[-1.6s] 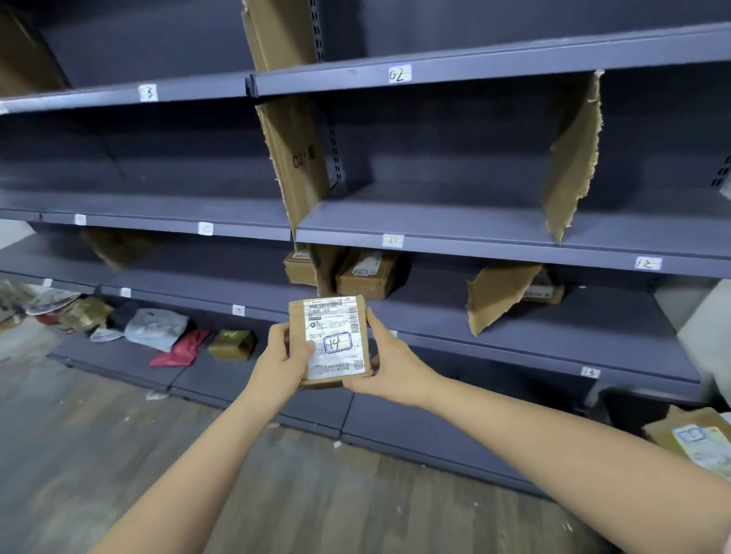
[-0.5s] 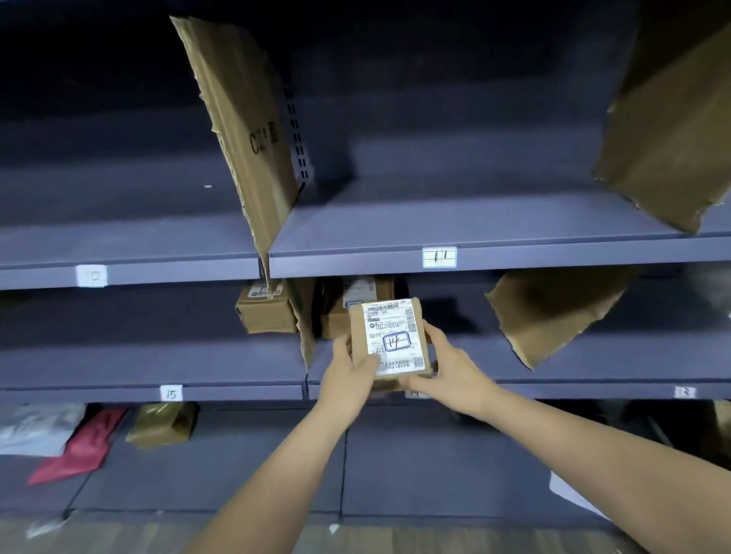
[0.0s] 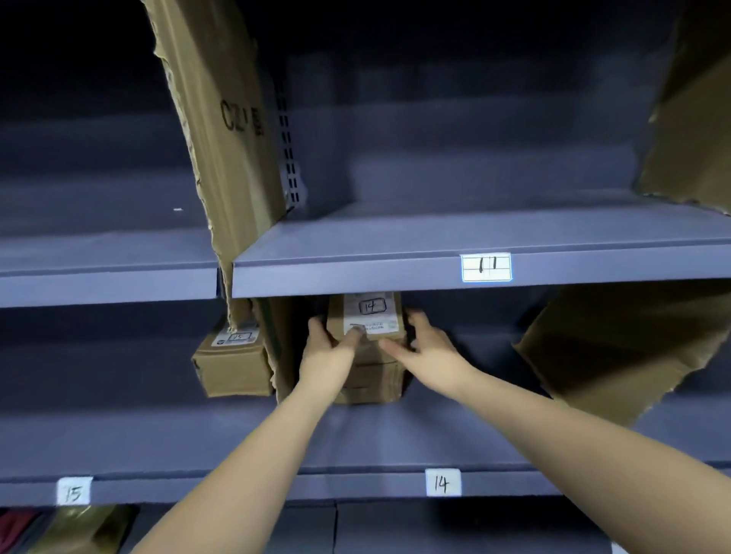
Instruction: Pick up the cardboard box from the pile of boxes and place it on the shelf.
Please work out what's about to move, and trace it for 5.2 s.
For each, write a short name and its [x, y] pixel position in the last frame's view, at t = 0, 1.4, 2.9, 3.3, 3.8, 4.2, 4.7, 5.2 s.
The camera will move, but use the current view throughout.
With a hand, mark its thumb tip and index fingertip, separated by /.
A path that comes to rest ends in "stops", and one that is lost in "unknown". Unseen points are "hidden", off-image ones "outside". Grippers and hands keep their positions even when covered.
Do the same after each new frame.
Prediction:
left hand: [359, 328]/[334, 319] [394, 376]/[384, 358] unknown
right hand: [379, 341]/[394, 314] [445, 382]/[426, 344] unknown

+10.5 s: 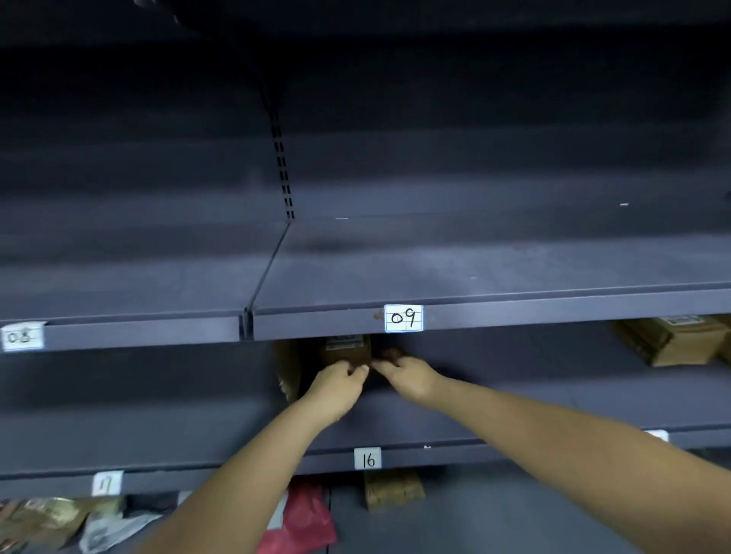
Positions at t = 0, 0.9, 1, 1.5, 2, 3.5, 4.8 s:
left hand: [363, 364]/[358, 372] outside unknown
right hand: [373, 362]/[375, 358] outside unknown

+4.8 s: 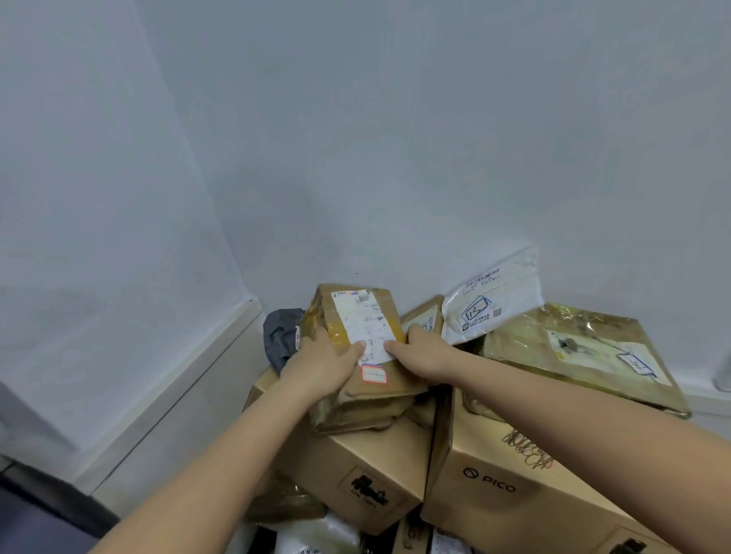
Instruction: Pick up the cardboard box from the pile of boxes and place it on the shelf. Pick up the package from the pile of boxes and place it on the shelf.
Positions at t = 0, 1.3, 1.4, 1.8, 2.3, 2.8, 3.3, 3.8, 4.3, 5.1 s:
yellow-taped cardboard box with red-edged sticker: [361, 354] [265, 336] [226, 380] outside hidden hidden hidden hidden hidden hidden
left hand: [367, 338]/[329, 324] [231, 351]/[154, 301] [186, 409]/[70, 356] unknown
right hand: [388, 336]/[402, 337] [307, 303]/[336, 308] [273, 340]/[310, 341] outside unknown

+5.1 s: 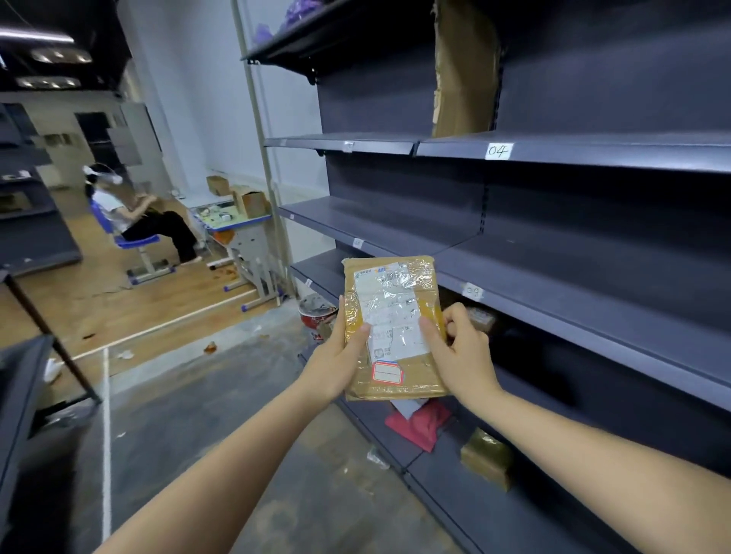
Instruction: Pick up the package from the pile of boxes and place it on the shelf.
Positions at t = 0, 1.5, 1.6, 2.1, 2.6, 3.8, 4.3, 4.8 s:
yellow-taped cardboard box with red-edged sticker: [393, 327] [350, 285] [356, 285] [391, 288] [408, 291] [359, 258] [359, 258] hidden
left hand: [367, 317]/[350, 293] [350, 280]/[354, 284] [357, 279]/[362, 282] [391, 286]/[396, 286] [406, 286]/[414, 286] [364, 258]/[367, 265] [369, 227]/[382, 230] [412, 261]/[437, 264]
right hand: [423, 321]/[445, 335] [359, 295]/[371, 290] [368, 294]/[380, 288] [406, 292]/[421, 294] [430, 291]/[440, 293] [373, 268]/[376, 270] [371, 244]/[389, 240] [416, 273]/[452, 260]

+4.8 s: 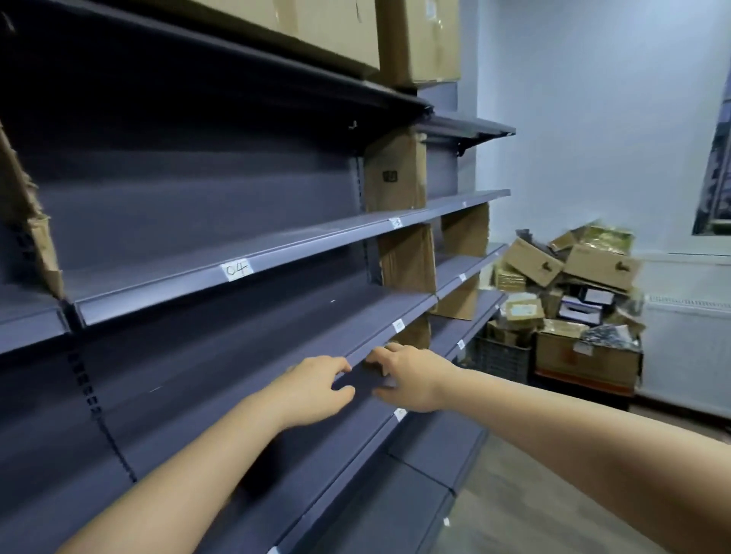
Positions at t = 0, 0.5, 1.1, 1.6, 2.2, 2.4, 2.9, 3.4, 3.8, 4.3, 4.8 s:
left hand: [353, 384]/[356, 369] [501, 297]/[493, 285] [564, 263]/[561, 255] [582, 237]/[583, 231] [587, 218]/[586, 215] [582, 217]/[581, 215] [575, 215]/[574, 214] [575, 220]/[568, 224] [575, 225]/[568, 233] [570, 216]/[566, 217] [561, 216]/[557, 216]
right hand: [369, 387]/[364, 352] [524, 303]/[516, 283] [591, 271]/[586, 257] [603, 244]/[601, 233] [602, 224]/[597, 216] [598, 222]/[594, 215] [596, 218]/[594, 213] [595, 212]/[602, 215] [593, 222]/[598, 222] [595, 215]/[596, 211] [586, 215]/[588, 213]

